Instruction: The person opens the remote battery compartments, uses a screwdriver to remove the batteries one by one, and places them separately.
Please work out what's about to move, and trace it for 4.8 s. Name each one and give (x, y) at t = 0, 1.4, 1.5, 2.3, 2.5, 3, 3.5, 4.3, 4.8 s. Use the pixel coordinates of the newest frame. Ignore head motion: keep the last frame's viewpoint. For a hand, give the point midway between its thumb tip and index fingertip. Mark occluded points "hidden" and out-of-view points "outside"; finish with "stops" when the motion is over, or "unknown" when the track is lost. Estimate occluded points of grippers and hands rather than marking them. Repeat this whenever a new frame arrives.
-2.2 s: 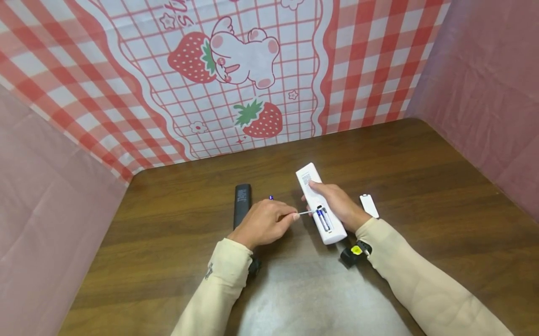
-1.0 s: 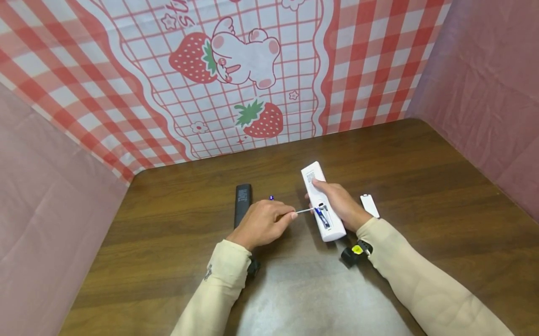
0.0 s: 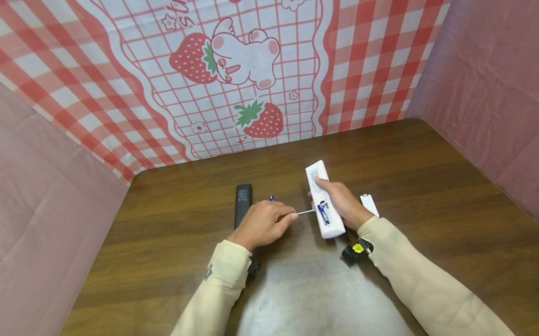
yellow-handled screwdriver: (288, 216) (288, 212) (289, 212) (288, 215) (289, 215) (289, 216) (288, 216) (280, 207) (272, 206)
blue and silver battery: (323, 215) (319, 209) (319, 209) (315, 207) (314, 208) (300, 233) stops
left hand: (301, 216) (302, 212) (303, 213) (302, 215) (303, 215) (302, 215) (302, 215) (293, 205) (285, 203)

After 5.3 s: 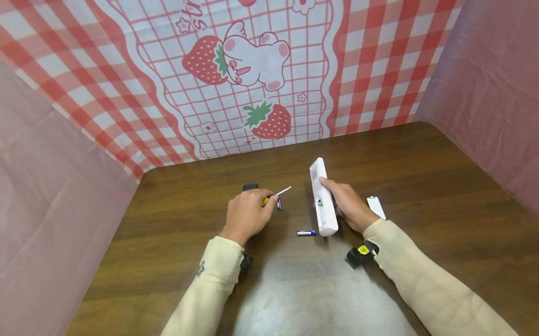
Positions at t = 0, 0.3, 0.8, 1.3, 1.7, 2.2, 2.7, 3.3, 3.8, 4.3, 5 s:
yellow-handled screwdriver: (266, 201) (257, 203) (244, 206) (232, 209) (225, 211) (220, 211) (216, 211) (214, 211) (210, 212) (206, 214) (206, 217)
left hand: (281, 196) (272, 197) (259, 199) (247, 202) (240, 204) (234, 205) (230, 206) (226, 205) (221, 205) (216, 209) (214, 206)

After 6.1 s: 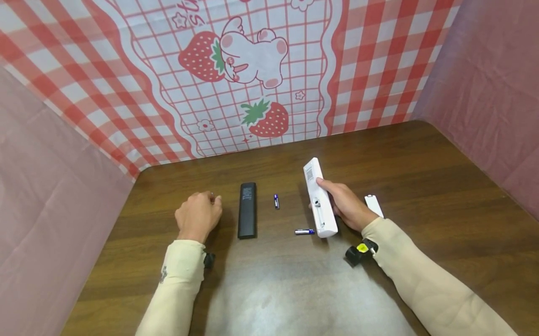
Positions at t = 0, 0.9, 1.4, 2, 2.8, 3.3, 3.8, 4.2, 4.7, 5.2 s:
white remote control: (320, 198) (320, 198) (320, 198) (320, 199) (321, 197) (320, 193) (321, 189) (318, 183) stops
left hand: (223, 199) (249, 198) (263, 199) (275, 201) (282, 203) stops

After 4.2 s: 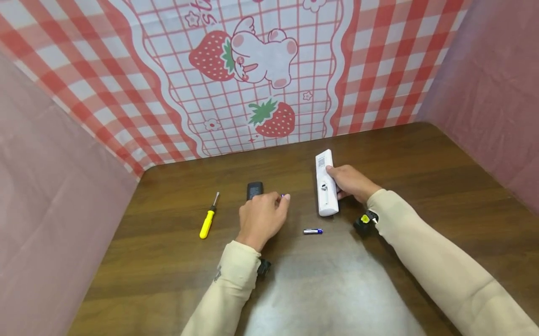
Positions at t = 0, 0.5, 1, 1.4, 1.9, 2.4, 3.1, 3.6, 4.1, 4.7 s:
left hand: (290, 200) (293, 201) (293, 200) (292, 200) (292, 200) (291, 199) (277, 193) (255, 189) (254, 195) (259, 202)
right hand: (330, 175) (328, 175) (331, 174) (336, 174) (338, 173) (332, 176) (313, 187) (305, 195) (302, 204) (302, 207)

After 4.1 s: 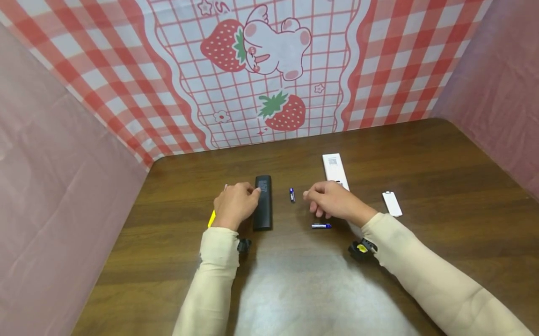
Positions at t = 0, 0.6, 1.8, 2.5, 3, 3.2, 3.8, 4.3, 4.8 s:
black remote control: (263, 203) (263, 203) (265, 201) (268, 193) (275, 188) (276, 188) (280, 186) stops
left hand: (263, 189) (267, 196) (269, 202) (273, 192) (280, 191) (282, 190) (285, 190) stops
right hand: (311, 199) (311, 202) (309, 201) (306, 200) (299, 194) (296, 192) (291, 184) (283, 180) (281, 181)

